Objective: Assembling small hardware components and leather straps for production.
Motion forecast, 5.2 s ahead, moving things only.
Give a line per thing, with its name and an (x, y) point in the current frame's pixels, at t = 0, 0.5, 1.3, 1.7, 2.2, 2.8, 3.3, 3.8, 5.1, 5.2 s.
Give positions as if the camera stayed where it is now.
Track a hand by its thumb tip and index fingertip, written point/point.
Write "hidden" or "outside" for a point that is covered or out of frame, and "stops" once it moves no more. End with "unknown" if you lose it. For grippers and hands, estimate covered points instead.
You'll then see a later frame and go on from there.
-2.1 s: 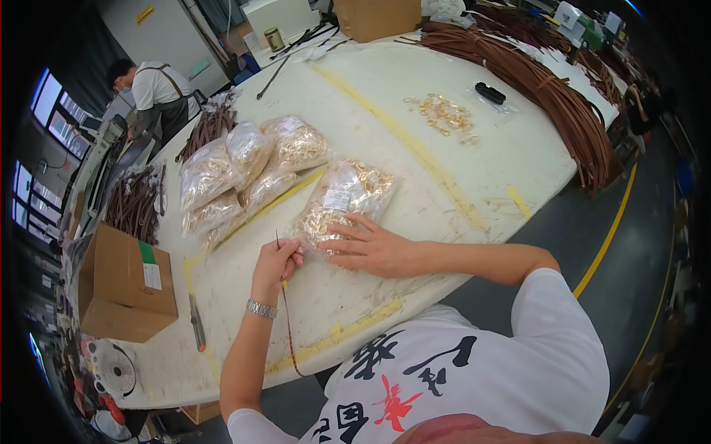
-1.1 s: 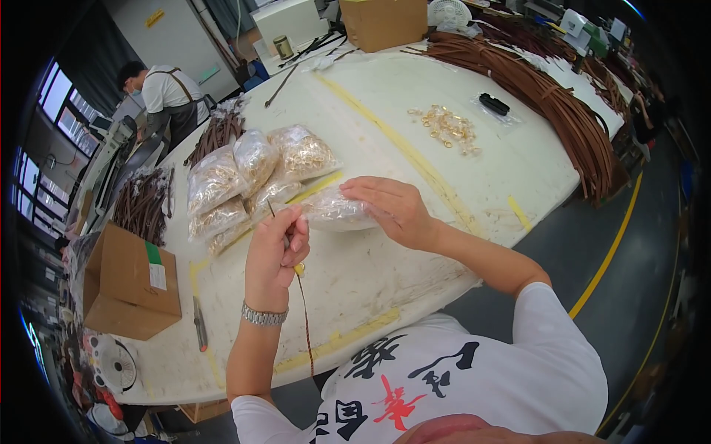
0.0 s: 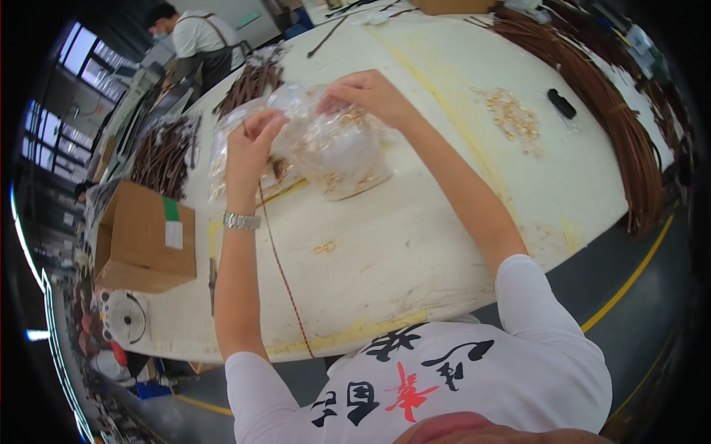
clear plastic bag for gold clasps: (339, 150) (325, 147) (322, 149) (335, 146) (313, 151) (326, 142) (334, 144) stops
needle tool with twisted cord: (251, 150) (247, 148) (277, 240) (284, 243) stops
black and red utility knife: (212, 286) (212, 286) (212, 286) (212, 286) (191, 306) (207, 239) (292, 143) (323, 118) (320, 105) (319, 104)
left hand: (274, 120)/(276, 121) (257, 116)/(262, 127) (270, 245)/(267, 236) (166, 269)/(169, 265) (208, 293)/(200, 292) (203, 228)/(212, 219) (289, 150)/(298, 150) (326, 132)/(320, 105) (318, 120)/(315, 100) (316, 120)/(312, 100)
right hand: (327, 92)/(319, 104) (321, 94)/(318, 105) (321, 95)/(319, 97) (347, 78)/(344, 81) (328, 94)/(328, 92) (334, 84)/(333, 84) (342, 76)/(342, 76) stops

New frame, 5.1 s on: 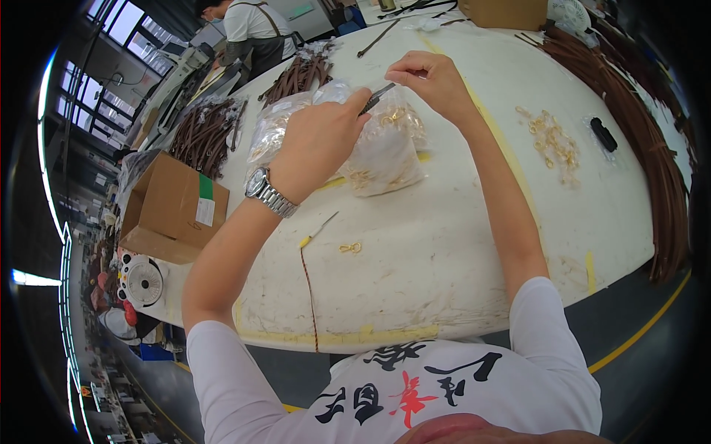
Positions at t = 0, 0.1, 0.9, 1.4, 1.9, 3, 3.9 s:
black and red utility knife: (371, 103) (370, 103) (340, 117) (317, 129) (274, 152) (377, 112) (331, 121)
left hand: (368, 119)/(366, 98) (365, 119)/(364, 98) (338, 133)/(335, 114) (313, 146)/(311, 123) (275, 167)/(271, 141) (365, 131)/(369, 104) (331, 136)/(327, 120)

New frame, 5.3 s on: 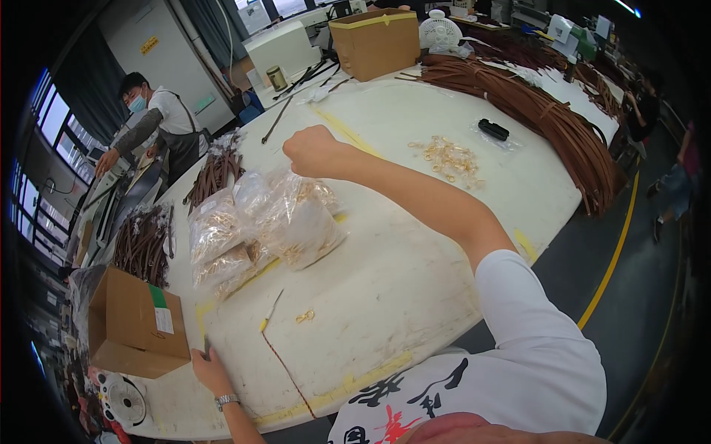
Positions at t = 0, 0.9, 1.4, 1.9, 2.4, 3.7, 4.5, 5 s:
clear plastic bag for gold clasps: (302, 222) (309, 228) (308, 230) (297, 217) (308, 225) (346, 283) (288, 262) (250, 226)
left hand: (212, 352)/(205, 355) (310, 179)/(303, 179) (307, 184)/(301, 188) (257, 219)/(251, 219) (263, 206)/(265, 218) (332, 335)/(342, 352) (336, 319)/(289, 298) (299, 278)/(267, 273)
right hand: (302, 163)/(303, 160) (301, 165)/(304, 165) (301, 166)/(302, 168) (318, 217)/(300, 191) (318, 236)/(317, 218) (360, 263)/(376, 281) (226, 173)/(232, 198) (215, 115)/(219, 129)

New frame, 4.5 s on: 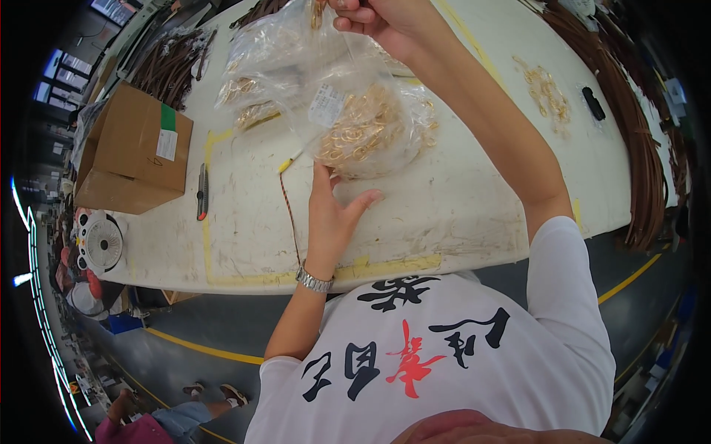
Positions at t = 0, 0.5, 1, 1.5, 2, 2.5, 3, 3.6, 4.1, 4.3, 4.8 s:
clear plastic bag for gold clasps: (350, 100) (317, 47) (309, 45) (303, 108) (239, 138) (224, 151) stops
needle tool with twisted cord: (298, 155) (298, 155) (298, 155) (298, 155) (298, 155) (298, 155) (298, 155) (288, 152) (250, 184) (278, 169) (387, 157)
black and red utility knife: (202, 193) (202, 193) (202, 193) (202, 193) (205, 186) (208, 180) (202, 196) stops
gold clasp in small plastic wrapper: hidden hidden hidden hidden hidden hidden hidden (458, 179) (458, 179) (461, 176) (446, 163)
left hand: (377, 186)/(330, 143) (347, 126)/(310, 110) (325, 127)/(302, 102) (224, 155)/(274, 134) (216, 171)/(218, 156) (207, 187)/(200, 188) (202, 205)/(192, 194) (290, 166)/(285, 148) (257, 189)/(257, 188) (292, 173)/(303, 175) (417, 162)/(417, 153)
right hand: outside outside outside (346, 187)/(353, 191) (366, 197)/(362, 197) (475, 194)/(467, 178) (459, 184)/(453, 174) (464, 187)/(461, 177) (473, 190)/(475, 182) (475, 190)/(475, 182) (457, 172)/(455, 176)

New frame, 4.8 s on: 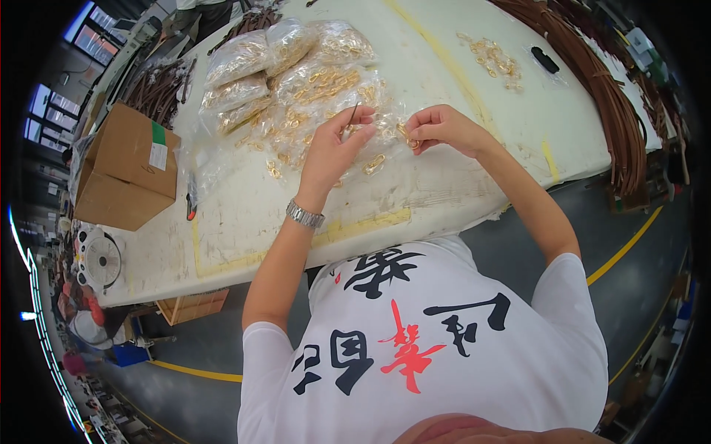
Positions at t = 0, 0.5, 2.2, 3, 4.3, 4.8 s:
needle tool with twisted cord: (347, 131) (352, 124) (331, 129) (327, 136) (323, 134) (328, 130)
gold clasp in small plastic wrapper: (408, 135) (387, 136) (345, 124) (340, 135) (360, 137) (367, 121)
left hand: (372, 127)/(373, 123) (378, 129)/(379, 115) (351, 121)/(352, 132) (339, 124)/(342, 134) (349, 120)/(350, 125) (354, 112)/(350, 108)
right hand: (413, 133)/(413, 138) (387, 127)/(385, 131) (355, 106)/(359, 107) (353, 115)/(357, 112) (367, 129)/(369, 130) (368, 96)/(362, 102)

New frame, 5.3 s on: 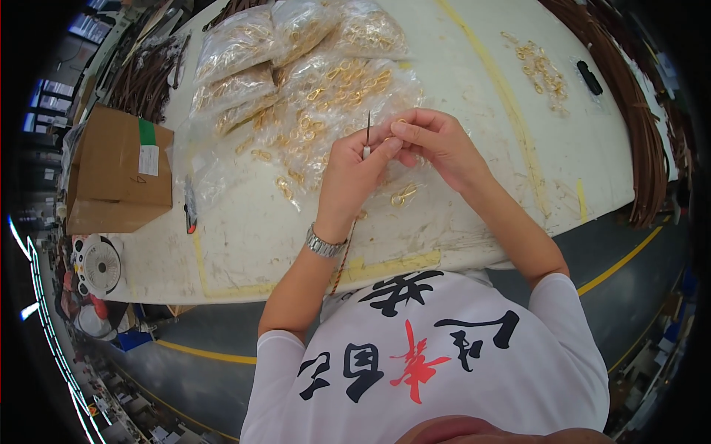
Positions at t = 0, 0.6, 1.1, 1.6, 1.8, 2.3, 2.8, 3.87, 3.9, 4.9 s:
needle tool with twisted cord: (367, 149) (358, 146) (364, 144) (348, 131) (348, 131) (360, 141) (372, 129) (353, 144) (354, 147) (336, 136)
gold clasp in small plastic wrapper: (393, 133) (392, 126) (394, 130) (390, 138) (395, 137) (395, 146) (403, 138) (386, 146) (387, 150) (354, 140)
left hand: (397, 137)/(405, 139) (389, 133)/(394, 124) (392, 133)/(396, 130) (376, 124)/(379, 127) (377, 128)/(383, 130) (393, 145)/(390, 142) (400, 138)/(394, 141) (384, 134)/(378, 139) (384, 136)/(378, 141) (334, 134)/(347, 115)
right hand: (399, 125)/(390, 130) (417, 102)/(399, 109) (402, 123)/(386, 124) (399, 124)/(390, 140) (402, 128)/(398, 146) (403, 138)/(402, 154) (408, 142)/(417, 143) (395, 137)/(392, 146) (395, 140)/(392, 147) (380, 150)/(379, 158)

